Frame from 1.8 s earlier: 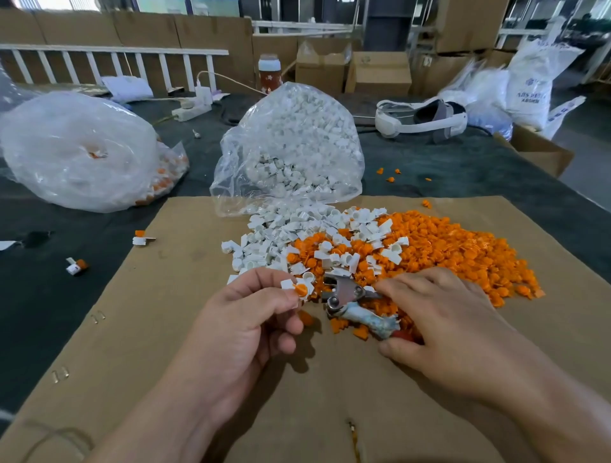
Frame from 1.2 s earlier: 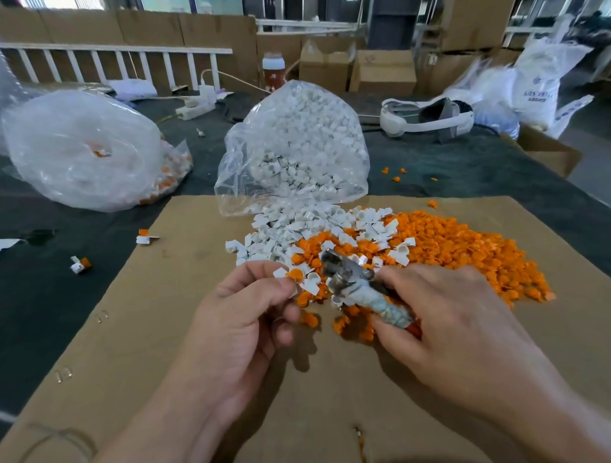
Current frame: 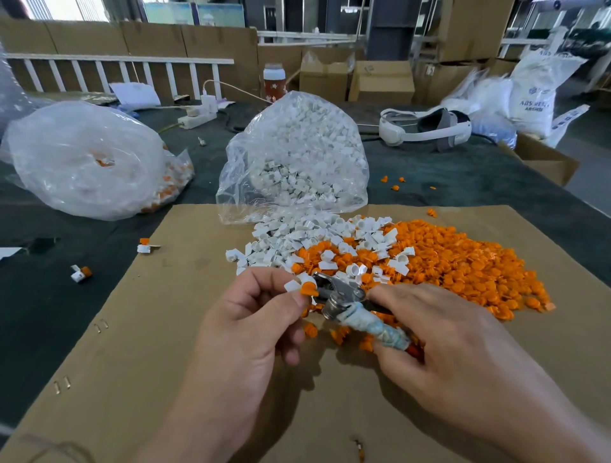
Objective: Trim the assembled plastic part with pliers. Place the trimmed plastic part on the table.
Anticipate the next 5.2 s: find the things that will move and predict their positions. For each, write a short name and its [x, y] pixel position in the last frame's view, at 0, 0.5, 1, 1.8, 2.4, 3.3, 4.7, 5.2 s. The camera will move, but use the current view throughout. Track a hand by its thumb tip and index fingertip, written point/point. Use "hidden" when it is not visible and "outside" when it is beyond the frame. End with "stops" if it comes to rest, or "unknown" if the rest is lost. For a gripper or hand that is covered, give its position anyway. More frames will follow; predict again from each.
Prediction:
pliers with taped red handles: [355, 309] [357, 311] [364, 318] [360, 319] [392, 308] stops
white and orange assembled plastic part: [303, 287] [309, 294] [317, 296] [298, 288] [327, 318] [353, 330] [168, 248] [168, 248]
left hand: [311, 300]/[305, 297] [309, 303]/[310, 301] [317, 306]/[317, 303] [293, 296]/[297, 299] [321, 317]/[323, 313] [353, 321]/[349, 320] [283, 319]/[278, 284] [276, 314]/[266, 280]
right hand: [379, 350]/[366, 302] [377, 349]/[361, 295] [373, 344]/[371, 323] [353, 344]/[369, 332] [335, 330]/[348, 327] [355, 322]/[355, 364] [330, 350]/[329, 347] [342, 342]/[341, 342]

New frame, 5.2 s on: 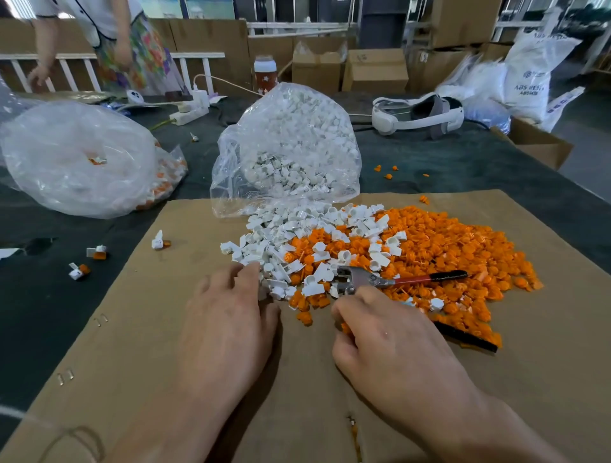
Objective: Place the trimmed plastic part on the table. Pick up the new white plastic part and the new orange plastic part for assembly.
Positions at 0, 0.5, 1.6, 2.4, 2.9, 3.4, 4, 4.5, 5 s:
white plastic part: hidden [279, 299] [312, 293] [305, 285] [307, 285] [312, 293] [317, 295] [322, 304] [332, 320]
orange plastic part: [345, 327] hidden hidden [344, 288] [348, 287] [332, 299] [329, 304] [333, 312] [344, 331]
left hand: [271, 302]/[260, 270] [278, 305]/[288, 291] [315, 308]/[314, 282] [310, 296]/[309, 281] [330, 307]/[313, 287] [315, 298]/[321, 294] [328, 304]/[329, 300] [337, 319]/[334, 309] [342, 336]/[343, 324]
right hand: [334, 326]/[334, 326] [331, 319]/[319, 307] [334, 294]/[336, 276] [340, 304]/[336, 277] [354, 301]/[326, 282] [330, 307]/[328, 297] [333, 302]/[319, 297] [334, 306]/[322, 301] [340, 318]/[336, 306]

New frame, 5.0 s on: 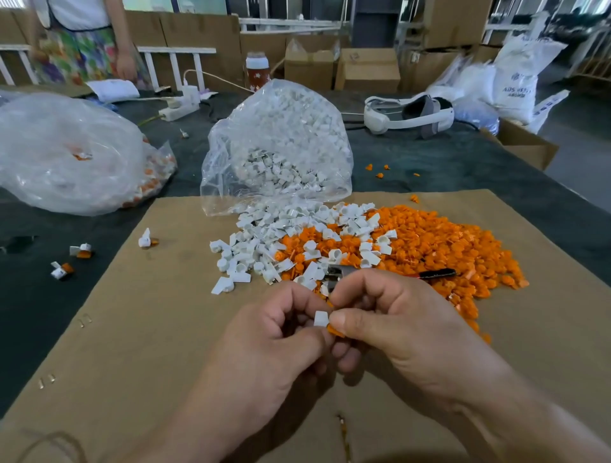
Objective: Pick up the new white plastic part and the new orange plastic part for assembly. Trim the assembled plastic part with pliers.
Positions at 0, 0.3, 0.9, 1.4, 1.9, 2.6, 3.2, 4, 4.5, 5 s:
pliers with taped red handles: [363, 284] [363, 284] [363, 292] [361, 264] [342, 293] [343, 294] [343, 296] [342, 297] [342, 303] [344, 308]
white plastic part: [322, 319] [295, 293] [275, 280] [271, 275] [277, 276] [278, 275] [279, 277] [282, 278] [286, 280] [291, 283]
orange plastic part: [334, 330] [307, 298] [286, 283] [284, 277] [291, 279] [292, 279] [295, 282] [297, 283] [299, 286] [304, 290]
left hand: [332, 335]/[333, 323] [318, 322]/[307, 295] [290, 303]/[291, 285] [287, 300]/[286, 283] [298, 294]/[288, 280] [289, 291]/[291, 280] [288, 288]/[290, 284] [292, 294]/[291, 283] [291, 291]/[296, 288] [290, 294]/[300, 291]
right hand: [330, 317]/[326, 305] [355, 294]/[351, 261] [375, 314]/[369, 260] [369, 289]/[374, 263] [357, 322]/[351, 286] [364, 327]/[353, 282] [367, 330]/[354, 284] [365, 329]/[349, 280] [353, 328]/[349, 303] [345, 329]/[354, 318]

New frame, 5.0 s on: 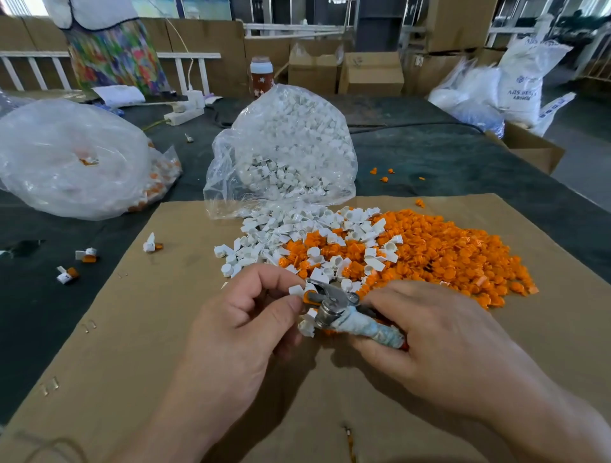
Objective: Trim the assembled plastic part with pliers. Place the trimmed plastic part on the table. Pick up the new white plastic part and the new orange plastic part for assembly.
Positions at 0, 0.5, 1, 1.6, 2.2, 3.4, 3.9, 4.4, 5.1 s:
pliers with taped red handles: [350, 316] [345, 317] [362, 290] [368, 289] stops
white plastic part: [297, 291] [290, 288] [289, 300] [329, 312] [335, 324] [92, 264] stops
white plastic part: hidden hidden hidden hidden hidden hidden [273, 300] [295, 305] [305, 303]
left hand: [296, 302]/[306, 299] [293, 290]/[301, 293] [291, 307]/[297, 304] [325, 311]/[330, 309] [339, 318]/[339, 321] [249, 305]/[257, 292] [266, 295]/[284, 292] [306, 309]/[313, 292] [319, 307]/[313, 301]
right hand: [352, 337]/[361, 326] [340, 341]/[370, 341] [360, 317]/[372, 272] [336, 312]/[346, 333] [341, 329]/[352, 360] [305, 346]/[317, 325] [324, 327]/[335, 323] [341, 309]/[336, 309] [324, 313]/[311, 309]

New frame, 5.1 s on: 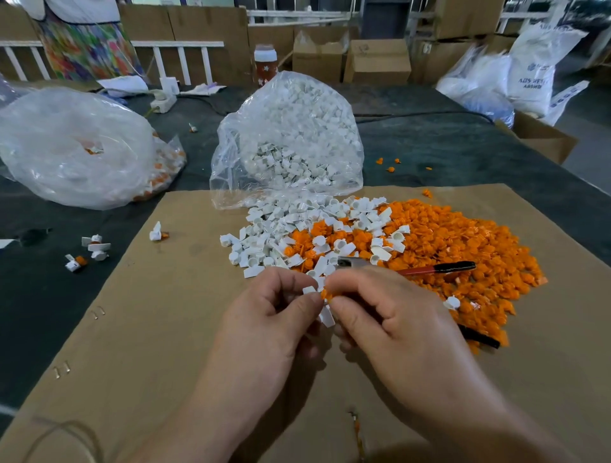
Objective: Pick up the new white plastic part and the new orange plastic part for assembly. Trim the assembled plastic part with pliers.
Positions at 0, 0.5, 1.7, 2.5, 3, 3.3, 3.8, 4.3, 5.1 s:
pliers with taped red handles: [374, 274] [374, 274] [370, 283] [353, 280] [348, 292] [349, 293] [351, 299] [366, 278] [367, 276]
white plastic part: [311, 291] [322, 297] [292, 281] [275, 264] [285, 270] [293, 274] [293, 273] [293, 280] [334, 303]
orange plastic part: [326, 295] hidden [306, 284] [289, 265] [300, 273] [306, 279] [307, 279] [306, 284] [344, 299]
left hand: [326, 295]/[320, 289] [330, 302]/[334, 297] [312, 305]/[304, 289] [309, 299]/[288, 267] [301, 290]/[298, 279] [316, 299]/[305, 285] [314, 292]/[304, 284] [298, 294]/[302, 290] [337, 291]/[338, 293]
right hand: [331, 301]/[318, 296] [338, 306]/[321, 295] [382, 308]/[385, 256] [371, 312]/[362, 273] [369, 325]/[358, 279] [366, 324]/[356, 282] [358, 325]/[370, 317] [368, 308]/[387, 269] [344, 300]/[352, 316]

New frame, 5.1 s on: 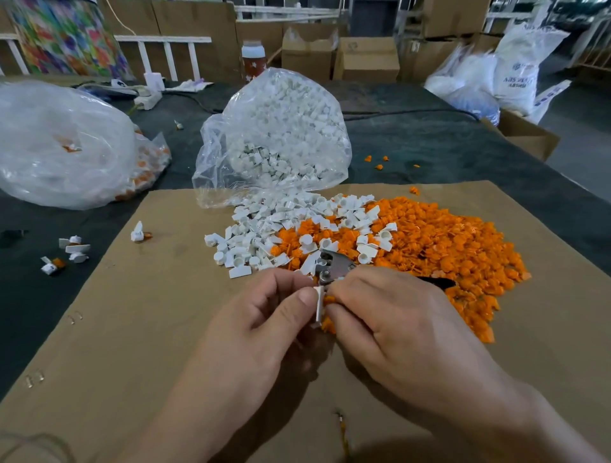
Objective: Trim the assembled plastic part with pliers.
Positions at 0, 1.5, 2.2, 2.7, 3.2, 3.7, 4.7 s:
white plastic part: [319, 303] [321, 303] [315, 308] [319, 315] [323, 300] [313, 292] [316, 295]
orange plastic part: [329, 299] hidden hidden hidden [333, 324] [322, 301] [326, 301]
left hand: [321, 290]/[323, 293] [342, 331]/[332, 296] [332, 333]/[331, 301] [334, 346]/[331, 301] [335, 317]/[328, 297] [318, 296]/[313, 317] [319, 301]/[322, 320]
right hand: [329, 300]/[338, 316] [331, 301]/[344, 336] [318, 307]/[332, 348] [330, 317]/[330, 354] [329, 301]/[332, 327] [316, 309]/[312, 298] [328, 304]/[330, 319]

